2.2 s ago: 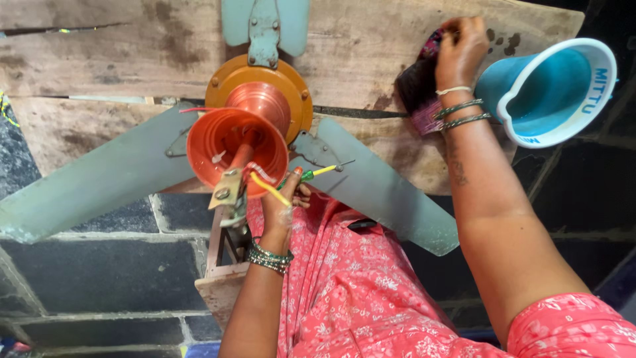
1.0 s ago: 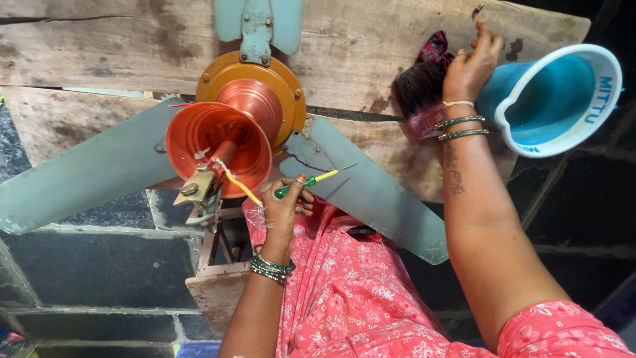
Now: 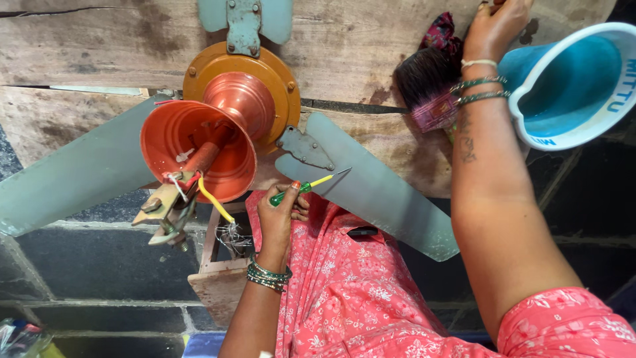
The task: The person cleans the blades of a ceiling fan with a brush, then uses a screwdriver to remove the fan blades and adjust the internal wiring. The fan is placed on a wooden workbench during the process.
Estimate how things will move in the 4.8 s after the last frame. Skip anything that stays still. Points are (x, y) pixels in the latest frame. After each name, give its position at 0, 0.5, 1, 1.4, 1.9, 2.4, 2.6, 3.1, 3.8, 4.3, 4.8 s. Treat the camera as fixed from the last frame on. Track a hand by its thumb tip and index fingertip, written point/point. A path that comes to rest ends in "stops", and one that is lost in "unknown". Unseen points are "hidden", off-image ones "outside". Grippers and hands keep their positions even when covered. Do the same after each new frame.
green and yellow screwdriver: (308, 186) (311, 169) (323, 194) (295, 234) (317, 190) (319, 175) (319, 175) (314, 171) (289, 180) (280, 180) (282, 183)
left hand: (295, 183)/(297, 191) (293, 176)/(299, 175) (298, 206)/(311, 209) (267, 212)/(279, 209) (305, 170)/(317, 169) (302, 158)/(312, 161) (303, 157)/(312, 162) (300, 153)/(311, 155) (297, 165)/(311, 164) (286, 178)/(290, 172) (289, 179)/(285, 160)
right hand: (482, 0)/outside (375, 134)/(365, 135) (327, 194)/(318, 188) (298, 249)/(295, 232) (313, 213)/(305, 196) (313, 185)/(315, 173) (317, 183)/(319, 175) (308, 183)/(310, 175) (297, 187)/(295, 179) (294, 193)/(283, 184) (280, 205)/(271, 189)

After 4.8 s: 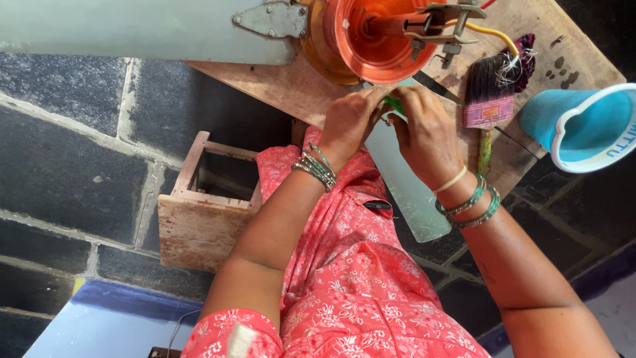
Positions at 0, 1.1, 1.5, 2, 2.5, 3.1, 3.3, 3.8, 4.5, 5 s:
green and yellow screwdriver: (392, 102) (392, 107) (385, 91) (388, 103) (388, 101) (391, 95) (388, 105) (383, 99) (386, 94) (387, 104)
left hand: (384, 106)/(393, 85) (384, 107)/(392, 92) (375, 112)/(379, 77) (384, 108)/(385, 81) (379, 110)/(393, 79) (378, 110)/(387, 84) (380, 105)/(384, 89) (381, 117)/(386, 89) (380, 114)/(387, 82) (386, 117)/(388, 87)
right hand: (392, 118)/(398, 97) (382, 122)/(393, 100) (401, 114)/(394, 97) (384, 114)/(398, 95) (406, 124)/(383, 106) (405, 119)/(388, 101) (398, 116)/(391, 94) (386, 119)/(383, 107) (397, 115)/(386, 99) (387, 116)/(393, 102)

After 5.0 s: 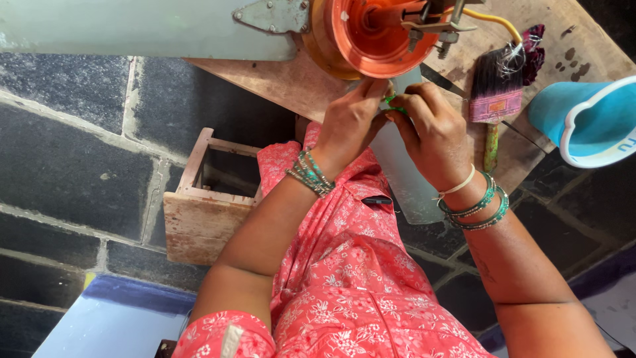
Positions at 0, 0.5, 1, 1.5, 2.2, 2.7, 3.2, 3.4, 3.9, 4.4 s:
green and yellow screwdriver: (391, 101) (372, 92) (360, 91) (353, 95) (319, 122) (343, 109) (347, 110) (346, 110) (339, 149) (341, 143)
grey-green fan blade: (399, 154) (399, 154) (399, 154) (399, 154) (399, 154) (393, 145) (396, 147) (398, 148) (440, 136) (462, 122)
left hand: (390, 114)/(392, 84) (383, 96)/(368, 85) (368, 98)/(359, 91) (362, 96)/(337, 104) (317, 94)/(316, 107) (356, 103)/(354, 112) (365, 101)/(356, 118) (362, 103)/(355, 118) (352, 102)/(346, 112) (350, 104)/(343, 116)
right hand: (390, 113)/(396, 100) (416, 101)/(425, 73) (385, 104)/(390, 88) (374, 89)/(379, 67) (373, 82)/(371, 72) (368, 83)/(371, 76) (371, 82)/(369, 74) (372, 84)/(371, 75) (511, 55)/(515, 53) (547, 37)/(552, 41)

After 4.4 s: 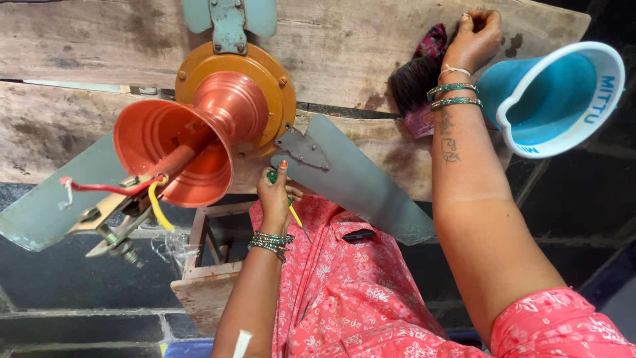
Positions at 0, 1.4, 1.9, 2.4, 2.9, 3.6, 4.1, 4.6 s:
green and yellow screwdriver: (288, 202) (267, 267) (252, 334) (193, 355) (60, 323) (33, 247) (45, 224) (75, 210)
grey-green fan blade: (356, 181) (357, 277) outside outside outside (17, 83) outside (23, 101)
orange ceiling fan: (231, 109) (231, 109) (231, 109) (231, 109) (231, 109) (231, 109) (171, 125) (172, 128)
left hand: (282, 164)/(283, 175) (262, 232)/(269, 226) (268, 343)/(276, 306) (179, 341)/(182, 324) (13, 305)/(7, 285) outside outside (29, 186)/(35, 174)
right hand: (464, 17)/(470, 19) (361, 213)/(364, 196) outside unknown

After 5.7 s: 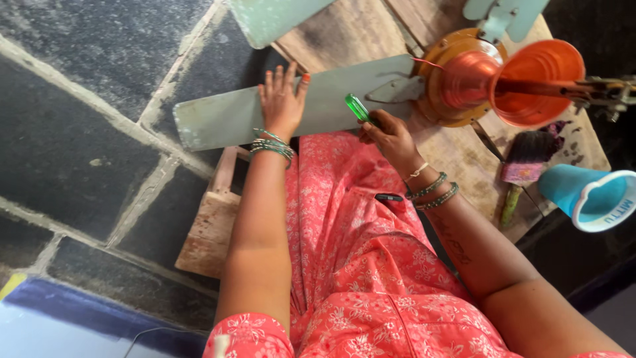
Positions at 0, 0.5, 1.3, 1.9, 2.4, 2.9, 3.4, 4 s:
green and yellow screwdriver: (362, 113) (428, 168) (386, 217) (384, 216) (382, 214) (412, 218) (450, 224) (487, 265)
orange ceiling fan: (467, 80) (465, 88) (416, 167) (417, 171) (416, 168) (422, 180) (441, 189) (487, 95)
left hand: (309, 79)/(293, 61) (308, 138)/(304, 131) (330, 209)/(329, 193) (337, 220)/(342, 201) (339, 222)/(342, 203) (368, 234)/(371, 214) (409, 236)/(408, 213) (442, 250)/(442, 239)
right hand: (365, 123)/(361, 123) (426, 166)/(420, 163) (384, 215)/(381, 210) (383, 217)/(377, 211) (378, 216)/(376, 211) (405, 218)/(406, 213) (445, 231)/(454, 225) (486, 267)/(503, 251)

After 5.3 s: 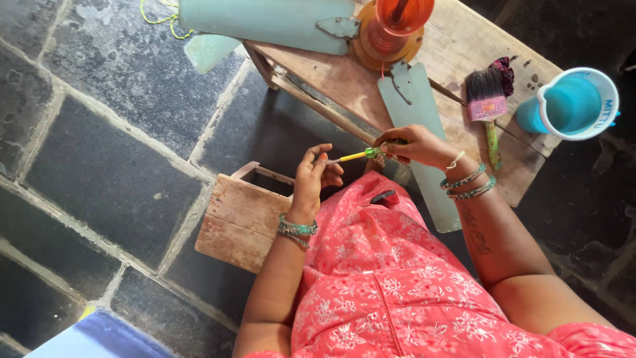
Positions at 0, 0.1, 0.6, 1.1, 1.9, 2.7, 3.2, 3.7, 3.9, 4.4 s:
green and yellow screwdriver: (364, 154) (371, 142) (432, 88) (419, 95) (421, 86) (425, 68) (425, 61) (424, 55) (420, 60) (417, 64)
left hand: (322, 153)/(329, 147) (333, 134)/(339, 130) (400, 100)/(408, 101) (409, 90)/(416, 96) (411, 82)/(414, 93) (404, 85)/(412, 90) (407, 75)/(415, 81) (414, 69)/(420, 51) (412, 77)/(408, 65) (408, 82)/(416, 59)
right hand: (383, 150)/(376, 148) (389, 140)/(381, 139) (433, 93)/(431, 88) (423, 89)/(415, 92) (425, 71)/(418, 76) (433, 61)/(426, 48) (434, 58)/(433, 42) (428, 56)/(432, 37) (425, 56)/(430, 42) (416, 68)/(421, 50)

